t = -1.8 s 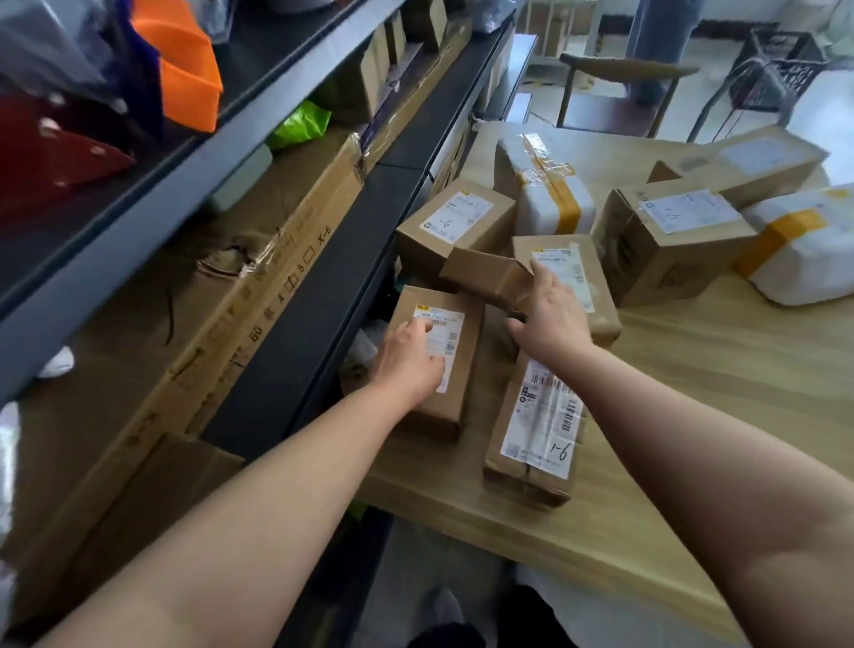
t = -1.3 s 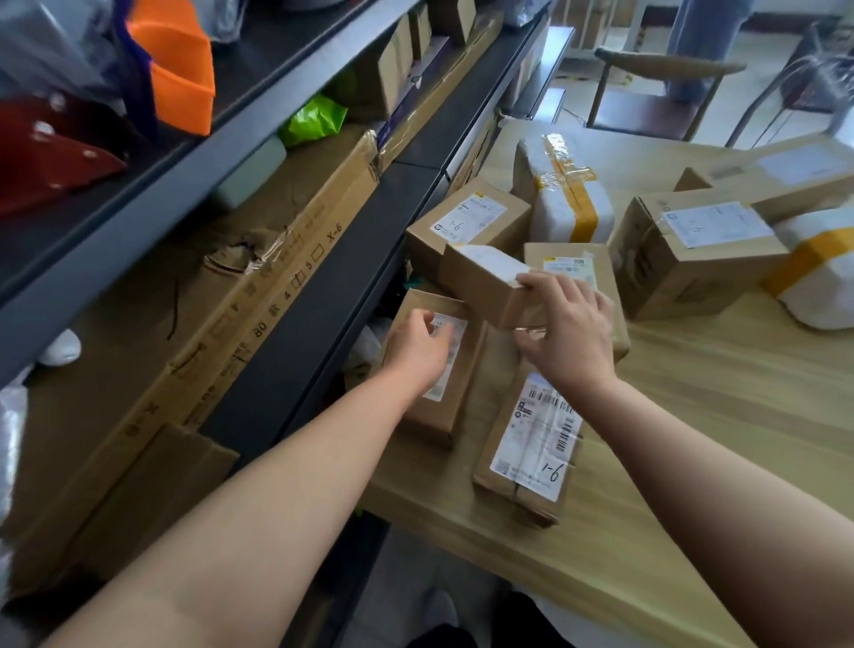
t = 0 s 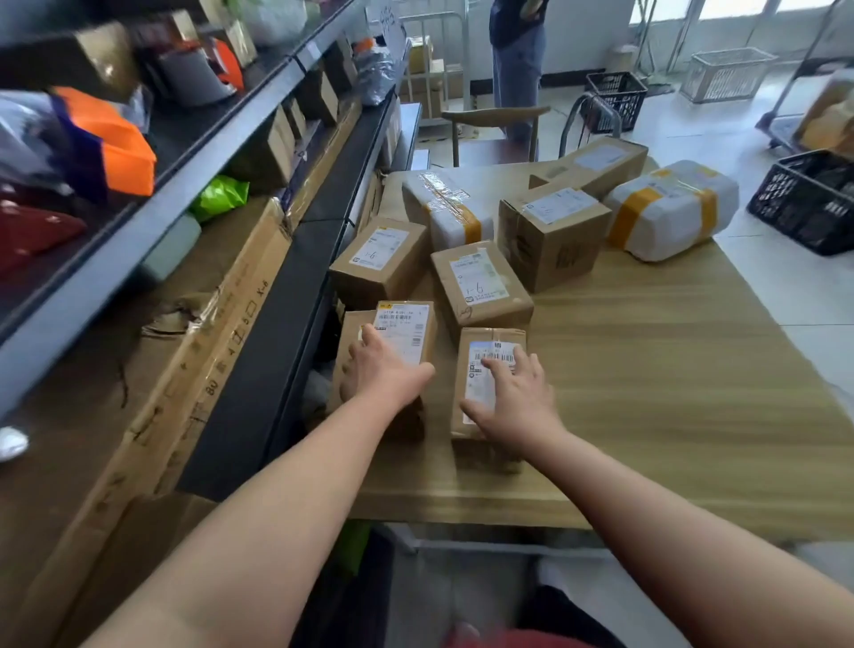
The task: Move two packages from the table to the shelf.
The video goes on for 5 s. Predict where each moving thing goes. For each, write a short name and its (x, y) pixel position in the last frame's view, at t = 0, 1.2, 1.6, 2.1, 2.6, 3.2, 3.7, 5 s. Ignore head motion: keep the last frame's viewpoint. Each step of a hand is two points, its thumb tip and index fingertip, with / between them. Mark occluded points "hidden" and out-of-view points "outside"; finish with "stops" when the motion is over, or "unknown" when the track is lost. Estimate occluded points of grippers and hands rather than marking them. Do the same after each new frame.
small cardboard box marked 1-7: (403, 337) (401, 390) (350, 555) outside hidden hidden hidden hidden
tall taped cardboard box with barcode label: (488, 394) (514, 393) (467, 475) outside hidden hidden hidden hidden
left hand: (428, 366)/(370, 330) (439, 419)/(364, 384) (422, 578)/(302, 602) unknown
right hand: (462, 398)/(486, 355) (531, 438)/(519, 368) (517, 537)/(464, 449) outside unknown

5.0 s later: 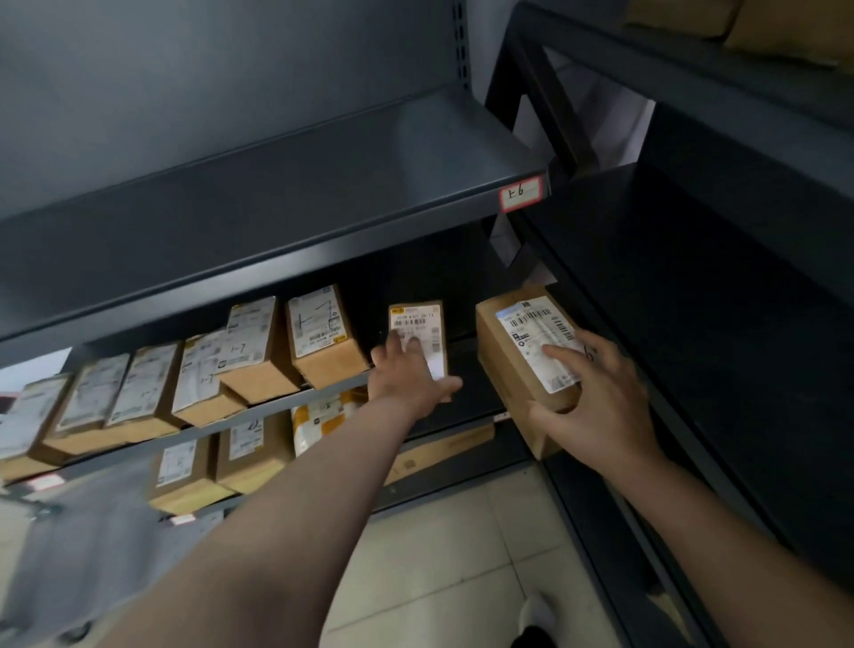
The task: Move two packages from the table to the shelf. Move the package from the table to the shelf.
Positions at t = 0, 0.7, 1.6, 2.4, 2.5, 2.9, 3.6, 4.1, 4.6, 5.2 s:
small cardboard box marked 1-7: (418, 339) (405, 315) (408, 326) (408, 326) (408, 326) (408, 326) (408, 326) (408, 326) hidden hidden
tall taped cardboard box with barcode label: (536, 361) (531, 359) (409, 418) (404, 137) (419, 127) (408, 108) (402, 102) (402, 102) hidden hidden
left hand: (457, 379)/(409, 331) (422, 352)/(412, 310) (261, 438)/(269, 365) (374, 166)/(318, 78) (387, 143)/(328, 38) (395, 113)/(373, 52) (404, 222)/(367, 155) outside/(547, 583) unknown
right hand: (532, 410)/(543, 348) (531, 410)/(541, 349) (345, 560)/(431, 420) (379, 157)/(421, 47) (420, 137)/(434, 37) (434, 110)/(414, 37) (484, 233)/(500, 149) outside unknown

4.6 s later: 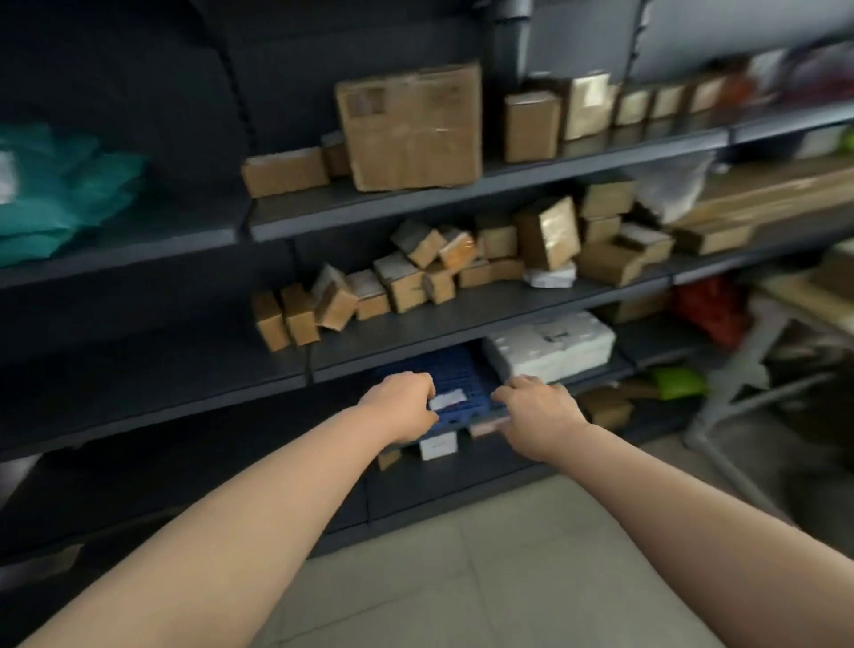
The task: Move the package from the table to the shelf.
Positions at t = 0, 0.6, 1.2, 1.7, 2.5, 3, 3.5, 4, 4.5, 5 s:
wide cardboard box marked 1-6: hidden outside outside outside outside outside outside outside (826, 316) (690, 434)
left hand: (436, 410)/(432, 388) outside outside outside outside outside outside outside (807, 331)/(763, 307) (668, 477)/(621, 438)
right hand: (503, 420)/(493, 394) outside outside outside outside outside outside outside outside/(833, 288) (715, 427)/(662, 384)

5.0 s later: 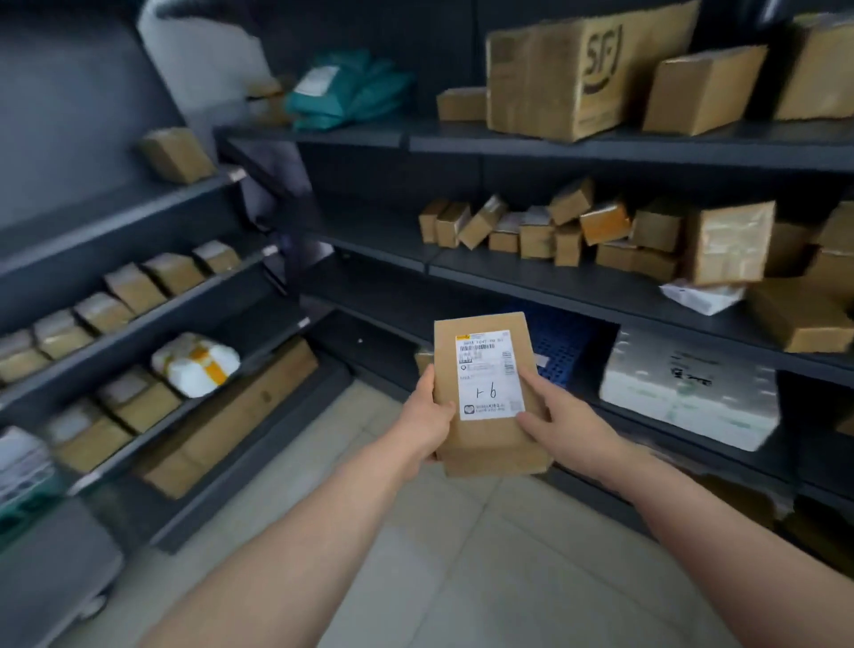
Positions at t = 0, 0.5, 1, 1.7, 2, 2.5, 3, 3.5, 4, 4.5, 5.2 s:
wide cardboard box marked 1-6: (488, 391) (305, 351) (253, 241) (136, 178) (113, 159) (119, 161) (117, 157) (125, 171) (125, 171) hidden hidden
left hand: (448, 401)/(451, 363) (281, 355)/(272, 336) (233, 253)/(205, 240) (116, 180)/(103, 167) (122, 166)/(93, 155) (116, 177)/(95, 159) (115, 178)/(75, 143) (167, 211)/(168, 204) (327, 274)/(343, 266) (598, 504)/(629, 502) outside
right hand: (519, 407)/(514, 354) (336, 354)/(325, 314) (280, 241)/(263, 210) (160, 181)/(151, 157) (131, 160)/(124, 149) (135, 162)/(120, 150) (147, 163)/(122, 138) (207, 216)/(204, 203) (352, 287)/(367, 268) (643, 609)/(693, 603) unknown

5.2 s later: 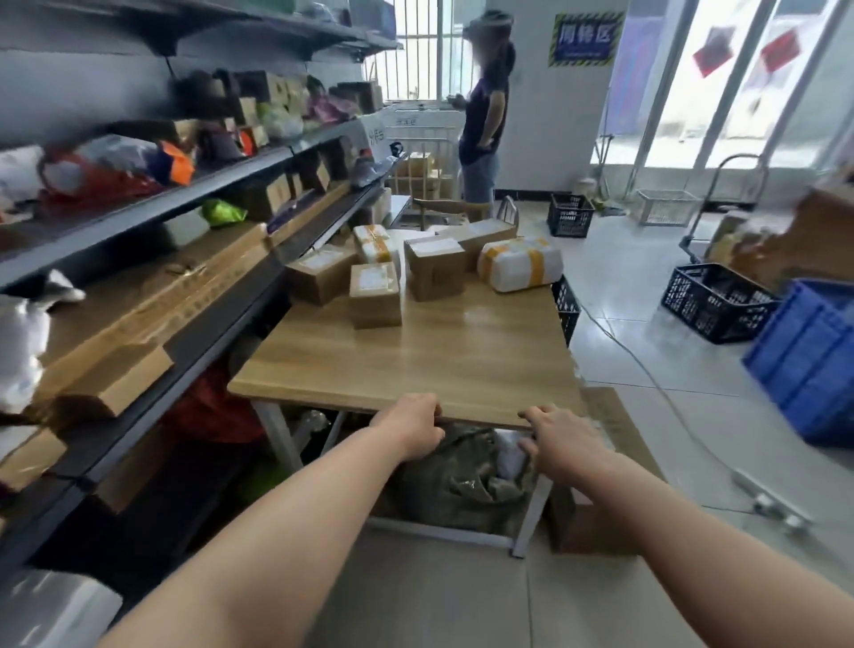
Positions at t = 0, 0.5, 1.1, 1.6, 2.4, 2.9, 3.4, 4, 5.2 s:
taped cardboard box with greenish 1-6 label: (375, 293) (375, 293) (375, 293) (376, 290) (379, 316) (375, 331) (360, 366) (189, 612) hidden
left hand: (442, 428)/(437, 409) (368, 364)/(363, 349) (352, 298)/(343, 293) (361, 290)/(354, 288) (359, 315)/(346, 302) (362, 334)/(342, 316) (358, 372)/(324, 358) outside unknown
right hand: (516, 435)/(518, 408) (435, 368)/(439, 351) (393, 287)/(399, 276) (385, 290)/(395, 276) (377, 315)/(392, 296) (383, 328)/(390, 306) (378, 359)/(372, 333) (227, 578)/(178, 548) unknown

